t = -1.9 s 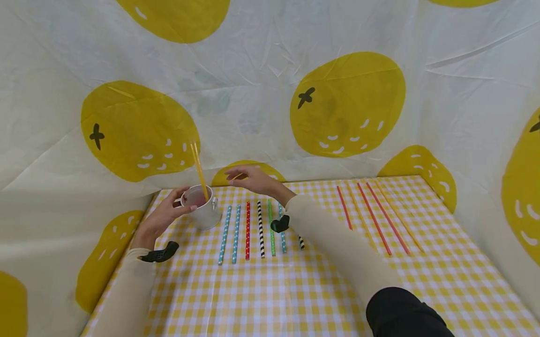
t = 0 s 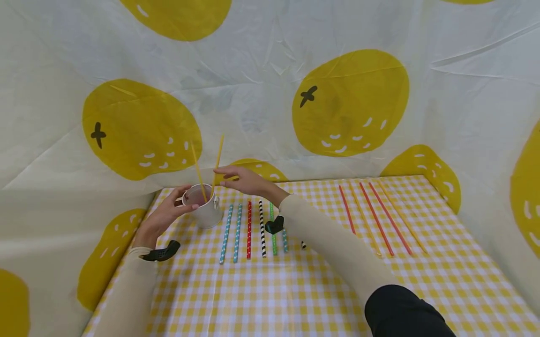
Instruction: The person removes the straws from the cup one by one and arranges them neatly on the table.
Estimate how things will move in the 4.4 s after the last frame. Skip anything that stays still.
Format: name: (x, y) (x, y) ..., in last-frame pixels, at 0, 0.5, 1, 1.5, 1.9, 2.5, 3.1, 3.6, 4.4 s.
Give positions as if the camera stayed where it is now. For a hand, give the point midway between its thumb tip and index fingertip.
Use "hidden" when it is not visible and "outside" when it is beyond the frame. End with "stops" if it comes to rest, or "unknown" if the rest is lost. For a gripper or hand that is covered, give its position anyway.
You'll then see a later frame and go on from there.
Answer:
yellow straw: (217, 167) (223, 162) (236, 154) (260, 154) (275, 158) (303, 165) (336, 173) (360, 178) (392, 186)
right hand: (220, 178) (228, 169) (242, 159) (265, 161) (281, 163) (306, 164) (339, 170) (363, 173) (393, 181)

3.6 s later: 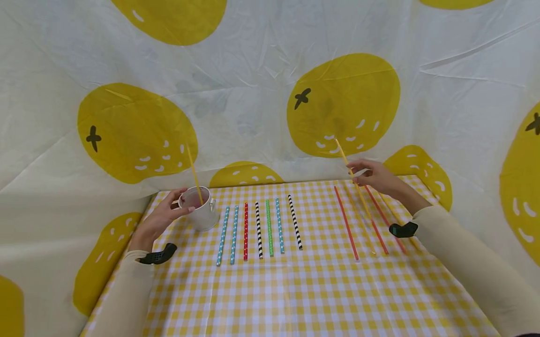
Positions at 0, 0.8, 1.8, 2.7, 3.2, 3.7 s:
yellow straw: (354, 178) (385, 185) (402, 207) (400, 211) stops
right hand: (357, 173) (387, 181) (403, 202) (403, 206) (392, 188) (362, 173)

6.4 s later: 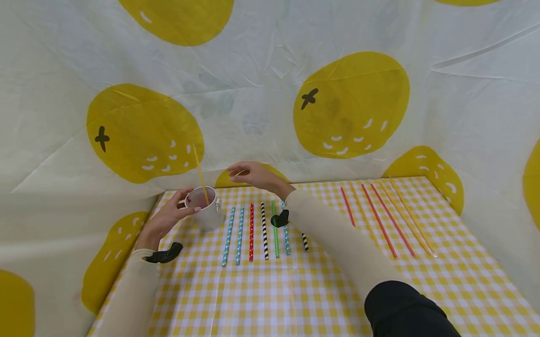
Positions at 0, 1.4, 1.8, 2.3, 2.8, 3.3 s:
yellow straw: (201, 174) (202, 175) (206, 173) (218, 163) (238, 150) (266, 158)
right hand: (233, 176) (206, 189) (210, 186) (221, 170) (242, 156) (269, 159)

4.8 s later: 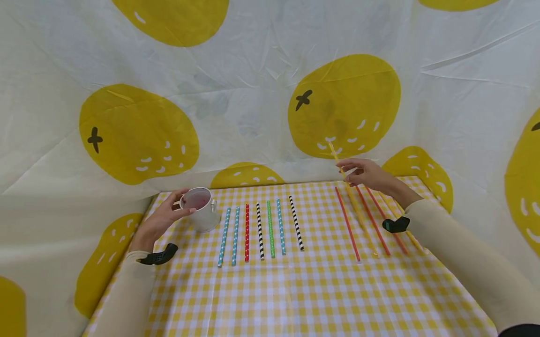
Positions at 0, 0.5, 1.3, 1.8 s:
yellow straw: (344, 176) (372, 179) (408, 189) (412, 200)
right hand: (348, 172) (374, 173) (406, 183) (412, 194)

